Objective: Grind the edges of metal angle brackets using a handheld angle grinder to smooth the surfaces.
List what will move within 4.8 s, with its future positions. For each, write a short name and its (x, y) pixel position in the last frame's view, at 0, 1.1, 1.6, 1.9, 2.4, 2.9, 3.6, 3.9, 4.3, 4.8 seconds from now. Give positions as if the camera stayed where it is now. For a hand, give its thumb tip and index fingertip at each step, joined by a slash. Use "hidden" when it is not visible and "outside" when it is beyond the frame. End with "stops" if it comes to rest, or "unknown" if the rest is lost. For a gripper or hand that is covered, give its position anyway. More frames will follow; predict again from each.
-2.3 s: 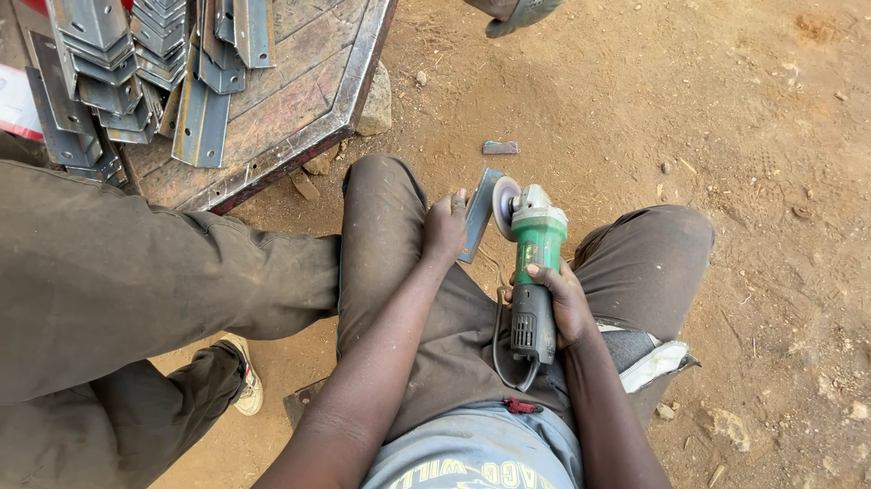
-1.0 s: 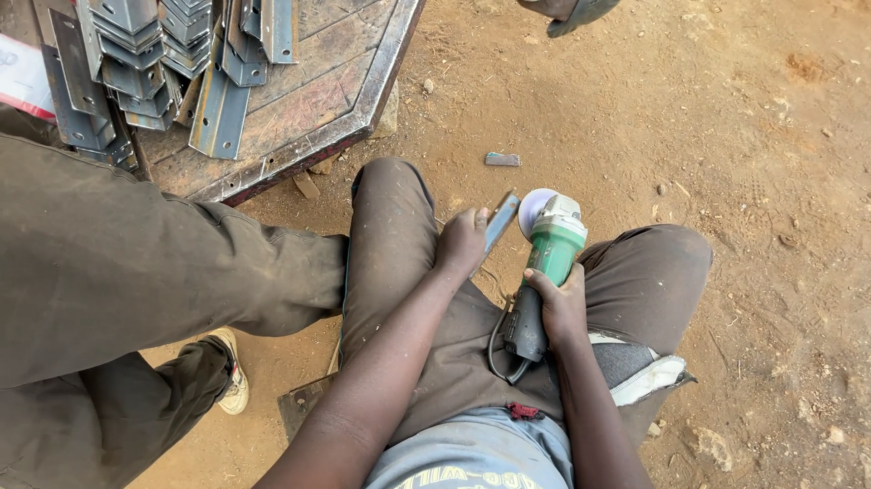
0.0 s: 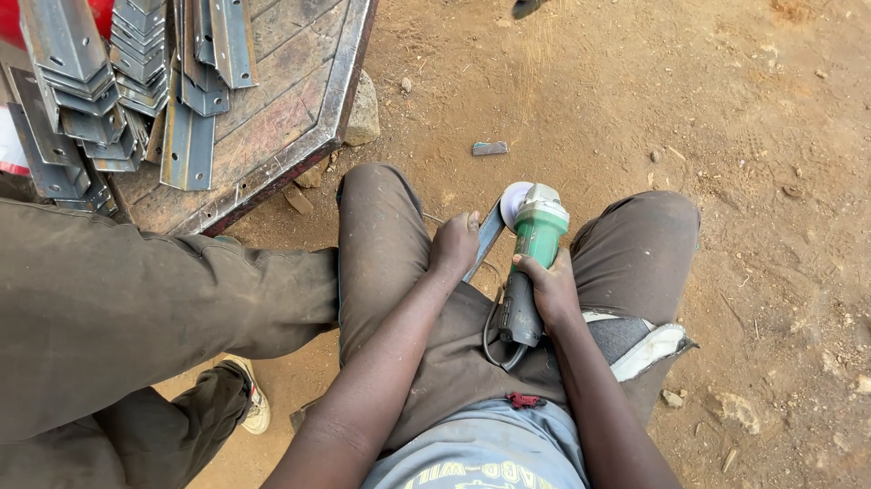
green and grey angle grinder: (532, 258) (538, 262) (550, 255) (547, 259) (535, 265) (538, 264) (526, 275) (536, 264) (552, 266) (540, 268)
steel angle bracket with holes: (483, 239) (489, 240) (486, 230) (466, 218) (462, 215) (470, 225) (469, 224) (465, 223) (466, 220) (461, 226)
left hand: (474, 213)/(474, 230) (478, 215)/(479, 232) (471, 206)/(475, 223) (457, 201)/(466, 210) (450, 197)/(461, 210) (468, 208)/(467, 209) (462, 206)/(467, 212) (449, 199)/(458, 210) (454, 191)/(456, 212) (456, 186)/(461, 211)
right hand: (512, 254)/(537, 254) (503, 254)/(529, 257) (537, 251)/(546, 247) (547, 260)/(531, 264) (548, 267)/(512, 262) (538, 277)/(529, 272) (519, 284)/(524, 266) (539, 272)/(529, 264) (581, 275)/(520, 256) (568, 278)/(508, 261)

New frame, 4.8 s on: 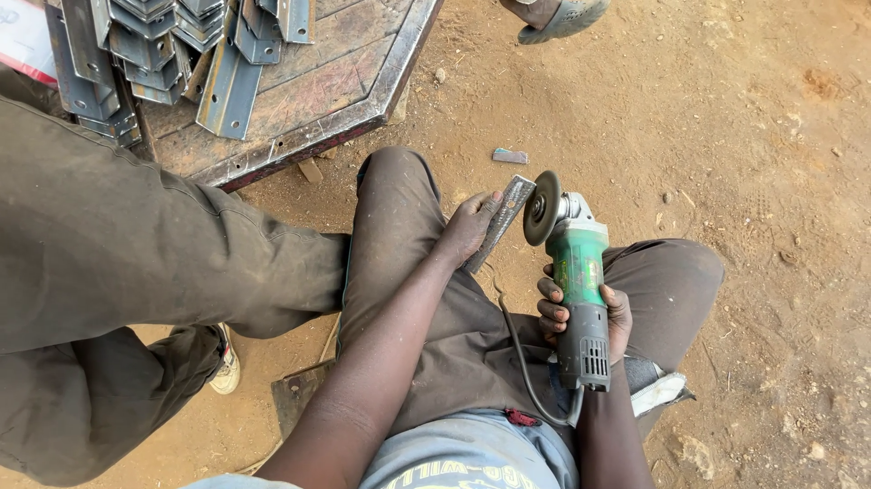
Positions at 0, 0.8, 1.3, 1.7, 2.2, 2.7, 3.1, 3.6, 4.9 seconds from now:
green and grey angle grinder: (578, 280) (569, 281) (570, 281) (560, 273) (537, 270) (548, 271) (547, 271) (548, 272) (530, 275)
steel angle bracket with holes: (498, 223) (474, 201) (465, 193) (461, 174) (464, 167) (463, 168) (475, 177) stops
left hand: (503, 183)/(501, 208) (473, 166)/(484, 184) (469, 168)/(457, 175) (441, 151)/(442, 151) (441, 143)/(451, 138) (453, 144)/(457, 145) (465, 157)/(460, 160) (464, 161)/(460, 162) (458, 165)/(456, 166)
right hand: (607, 295)/(546, 267) (587, 295)/(543, 273) (576, 295)/(560, 280) (539, 279)/(556, 266) (508, 273)/(530, 269) (523, 271)/(543, 267) (527, 278)/(554, 270) (528, 276)/(557, 270) (512, 286)/(541, 270)

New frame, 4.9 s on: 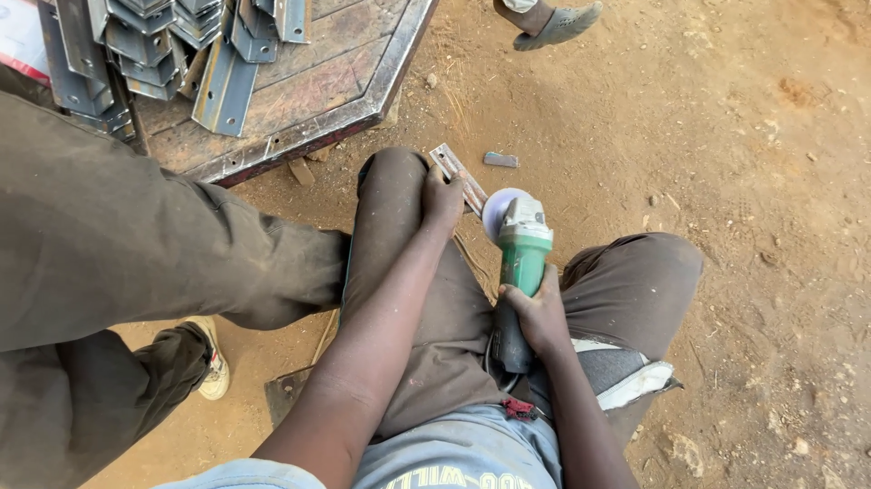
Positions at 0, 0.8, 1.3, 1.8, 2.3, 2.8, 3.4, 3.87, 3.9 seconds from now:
green and grey angle grinder: (521, 276) (548, 279) (556, 278) (558, 275) (557, 273) (555, 272) (556, 268) (564, 272) (565, 270)
steel angle bracket with holes: (463, 182) (472, 171) (482, 172) (491, 147) (496, 142) (484, 138) (474, 175) (487, 186) (489, 187)
left hand: (449, 168)/(447, 169) (459, 171)/(450, 159) (447, 151)/(458, 161) (462, 173)/(461, 155) (464, 162)/(468, 153) (462, 162)/(464, 157) (459, 201)/(465, 183) (468, 181)/(481, 186) (467, 178)/(486, 184)
right hand: (503, 287)/(532, 271) (530, 269)/(547, 273) (538, 264)/(553, 272) (542, 262)/(556, 271) (541, 262)/(556, 268) (542, 261)/(556, 268) (546, 270)/(553, 262) (569, 267)/(545, 265) (569, 267)/(544, 266)

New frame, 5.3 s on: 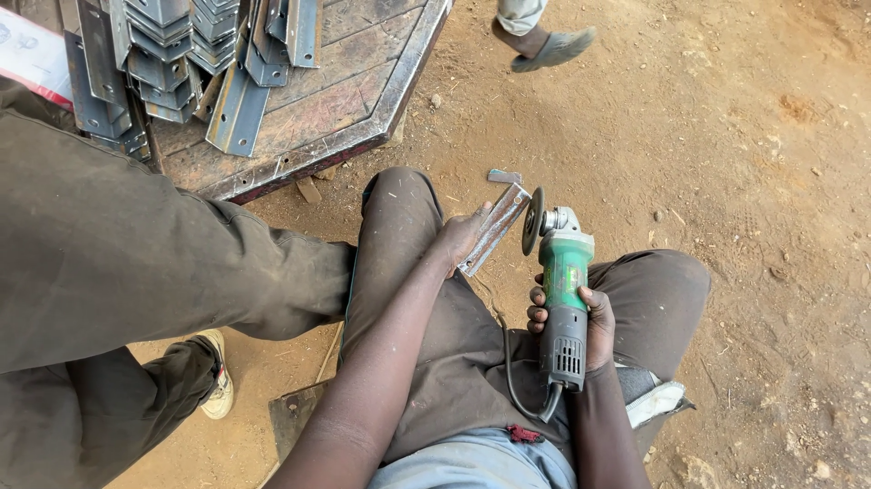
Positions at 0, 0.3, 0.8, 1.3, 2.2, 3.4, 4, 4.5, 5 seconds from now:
green and grey angle grinder: (565, 288) (565, 287) (562, 285) (558, 285) (582, 291) (569, 286) (567, 286) (548, 286) (545, 285)
left hand: (488, 198)/(485, 228) (485, 205)/(483, 232) (491, 210)/(485, 237) (483, 206)/(487, 231) (510, 198)/(496, 241) (499, 217)/(500, 205) (492, 207)/(487, 219) (479, 201)/(482, 219) (484, 211)/(488, 225)
right hand: (583, 293)/(536, 275) (581, 292)/(538, 273) (575, 288)/(538, 276) (567, 287)/(534, 285) (611, 304)/(550, 277) (580, 286)/(550, 280) (579, 285)/(550, 278) (557, 285)/(526, 293) (545, 287)/(537, 282)

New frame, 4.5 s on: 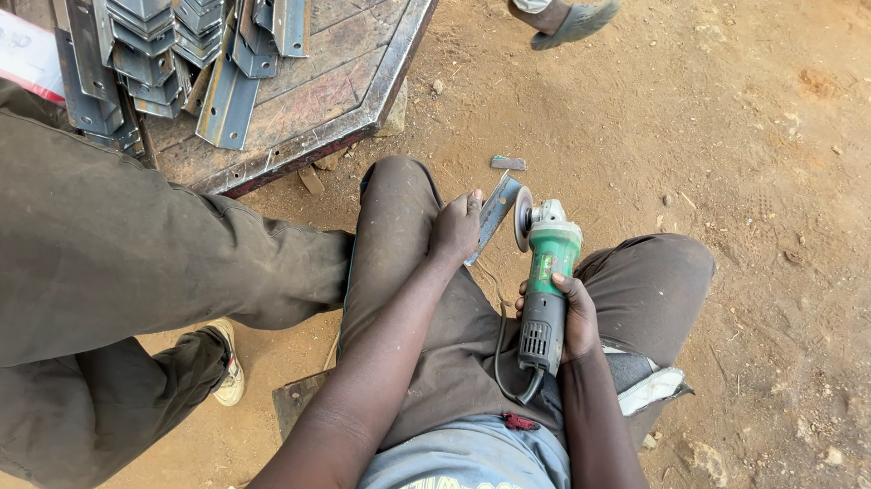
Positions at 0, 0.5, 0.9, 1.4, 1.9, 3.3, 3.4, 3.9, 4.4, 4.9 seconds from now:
green and grey angle grinder: (550, 277) (546, 276) (547, 278) (558, 279) (550, 277) (566, 274) (569, 274) (561, 278) (548, 284) (554, 275)
steel angle bracket with holes: (491, 219) (492, 226) (490, 225) (489, 219) (491, 228) (507, 256) (499, 248) (482, 211) (444, 174) (347, 99)
left hand: (479, 190)/(483, 209) (483, 201)/(488, 215) (483, 202)/(492, 209) (472, 199)/(484, 209) (482, 204)/(485, 216) (501, 235)/(500, 248) (492, 226)/(494, 236) (467, 181)/(488, 190) (415, 185)/(413, 191) outside
right hand: (559, 276)/(527, 284) (546, 278)/(539, 273) (544, 282)/(542, 272) (568, 280)/(536, 272) (538, 266)/(548, 270) (541, 268)/(567, 266) (550, 265)/(571, 266) (552, 271)/(564, 273) (545, 275)/(548, 275) (551, 265)/(550, 271)

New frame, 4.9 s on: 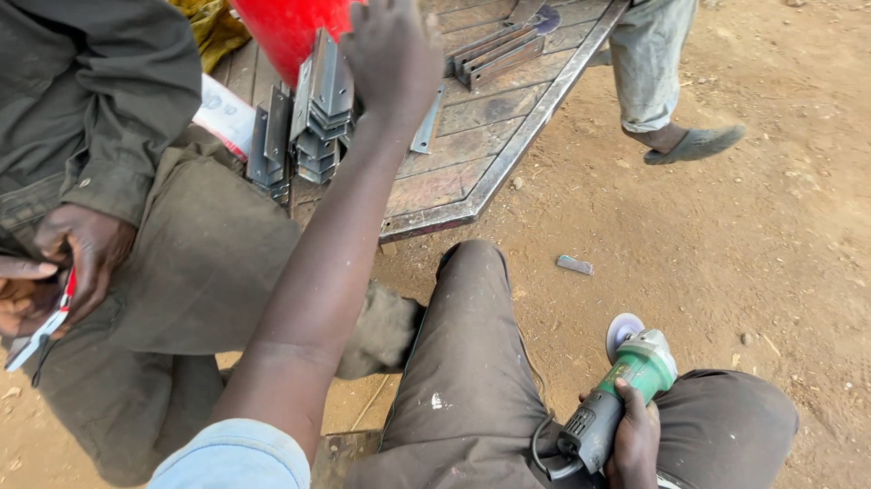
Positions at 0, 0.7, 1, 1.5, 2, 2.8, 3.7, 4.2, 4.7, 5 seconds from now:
green and grey angle grinder: (621, 394) (615, 371) (616, 375) (623, 389) (619, 401) (614, 400) stops
steel angle bracket with holes: (454, 195) (367, 102) stops
steel angle bracket with holes: (508, 61) (526, 50) (545, 55) (562, 323) (566, 350) (563, 349) (568, 342) stops
left hand: (432, 18)/outside (495, 58)/(498, 49) (527, 48)/(527, 52) (550, 306)/(571, 324) (561, 326)/(556, 348) (562, 326)/(558, 347) (561, 342)/(559, 349) (557, 349)/(558, 349) stops
right hand: (619, 383)/(617, 389) (615, 360)/(615, 367) (615, 365)/(614, 371) (623, 373)/(628, 382) (602, 387)/(620, 391) (595, 387)/(614, 390) (592, 382)/(611, 392) (594, 381)/(615, 395) (581, 374)/(601, 385) (585, 375)/(606, 387)

